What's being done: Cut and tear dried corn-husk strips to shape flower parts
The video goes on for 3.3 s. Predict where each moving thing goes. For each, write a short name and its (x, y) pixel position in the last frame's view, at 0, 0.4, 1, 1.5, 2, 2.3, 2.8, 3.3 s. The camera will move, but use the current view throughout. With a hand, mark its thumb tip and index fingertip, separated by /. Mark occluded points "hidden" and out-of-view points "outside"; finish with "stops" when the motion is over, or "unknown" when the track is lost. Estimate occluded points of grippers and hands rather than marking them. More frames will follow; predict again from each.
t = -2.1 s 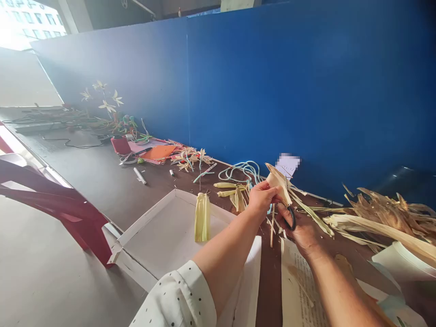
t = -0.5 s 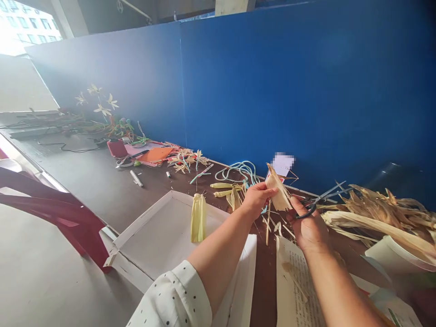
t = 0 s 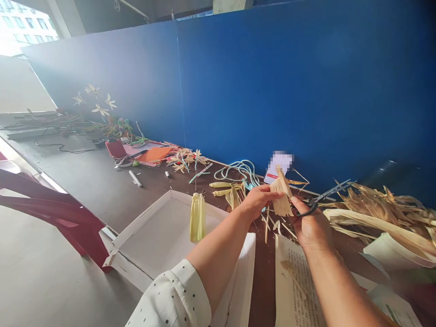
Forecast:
black-handled scissors: (319, 201) (312, 200) (307, 199) (305, 197) (312, 197) (307, 199) (306, 196) (286, 206)
broad tan corn-husk piece: (281, 192) (274, 191) (273, 193) (259, 187) (265, 188) (275, 196) (275, 195) hidden
left hand: (287, 193)/(284, 190) (282, 188)/(279, 187) (282, 187)/(276, 189) (264, 178)/(261, 182) (273, 185)/(271, 184) (284, 195)/(284, 194) (285, 195)/(284, 185) unknown
right hand: (292, 196)/(294, 196) (286, 198)/(289, 194) (283, 201)/(285, 197) (282, 199)/(287, 200) (291, 196)/(292, 201) (284, 199)/(286, 196) (285, 198)/(285, 199) (279, 208)/(282, 218)

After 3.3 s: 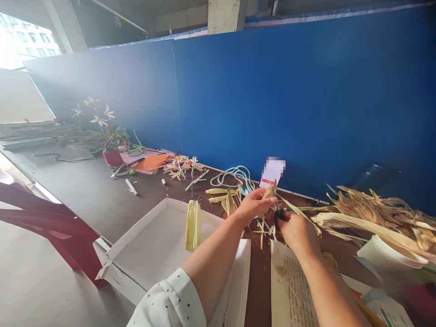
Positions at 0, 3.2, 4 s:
black-handled scissors: (279, 211) hidden (353, 268)
thin corn-husk strip: hidden (286, 201) (279, 210)
right hand: (273, 214)/(277, 223) (311, 204)/(309, 205) (276, 211)/(278, 215)

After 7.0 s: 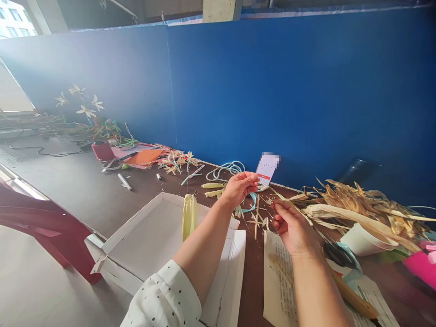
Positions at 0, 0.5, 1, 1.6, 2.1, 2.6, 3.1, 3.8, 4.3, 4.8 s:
thin corn-husk strip: (268, 193) (258, 195) (264, 202) (267, 207) (260, 210) (267, 210) (266, 210) (259, 206) (261, 206) (260, 202)
left hand: (257, 175)/(255, 179) (254, 166)/(250, 171) (262, 199)/(258, 202) (267, 207)/(263, 209) (260, 207)/(258, 212) (269, 210)/(259, 210) (269, 210)/(257, 209) (264, 202)/(258, 208) (265, 203)/(256, 207) (256, 191)/(249, 200)
right hand: (274, 205)/(275, 201) (263, 209)/(260, 208) (270, 205)/(270, 207) (266, 207)/(267, 209) (261, 209)/(262, 211) (263, 209)/(263, 210) (262, 211)/(261, 212) (260, 207)/(259, 211) (260, 205)/(259, 212) (268, 205)/(268, 209)

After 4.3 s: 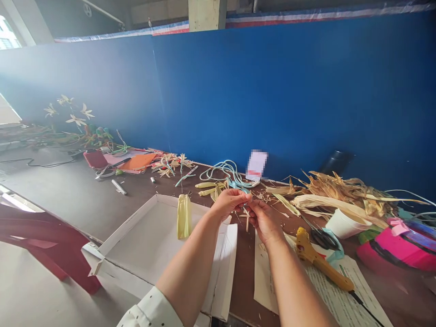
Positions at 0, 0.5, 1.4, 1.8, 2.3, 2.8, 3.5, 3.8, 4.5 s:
thin corn-husk strip: (249, 200) (248, 195) (240, 205) (255, 198) (271, 194) (275, 195) (279, 195) stops
left hand: (252, 196)/(246, 201) (242, 185)/(238, 194) (232, 180)/(231, 186) (235, 185)/(234, 190) (238, 202)/(244, 203) (244, 207)/(245, 207) (244, 203)/(246, 202) (244, 207)/(245, 204) (242, 209)/(244, 208)
right hand: (248, 199)/(249, 205) (255, 198)/(256, 202) (243, 219)/(244, 226) (257, 200)/(257, 200) (275, 193)/(276, 194) (277, 195)/(278, 195) (283, 194)/(284, 194) stops

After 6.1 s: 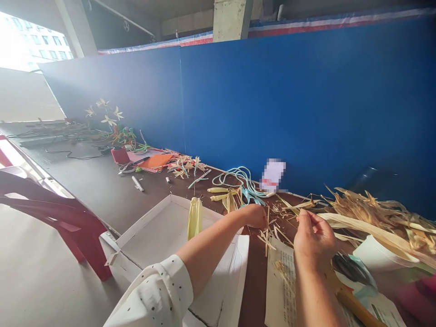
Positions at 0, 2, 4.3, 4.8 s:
thin corn-husk strip: (298, 211) hidden (282, 208) (274, 211)
right hand: (303, 209)/(303, 210) (235, 235)/(236, 239) (286, 209)/(284, 210) (282, 207)/(273, 207)

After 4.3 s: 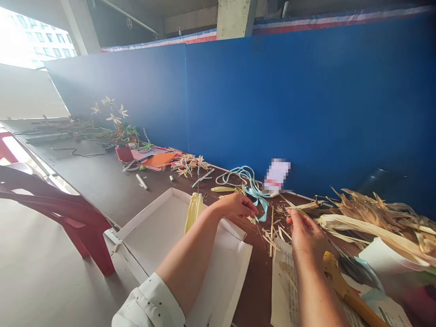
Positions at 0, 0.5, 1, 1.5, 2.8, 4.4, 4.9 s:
thin corn-husk strip: (287, 209) (279, 211) (283, 210) (289, 201) (299, 211) (285, 209) hidden
right hand: (291, 209)/(289, 211) (288, 207)/(278, 208) (286, 210)/(286, 212) (303, 213)/(300, 212) (302, 213)/(303, 210) (286, 211)/(287, 209) (269, 213)/(273, 222)

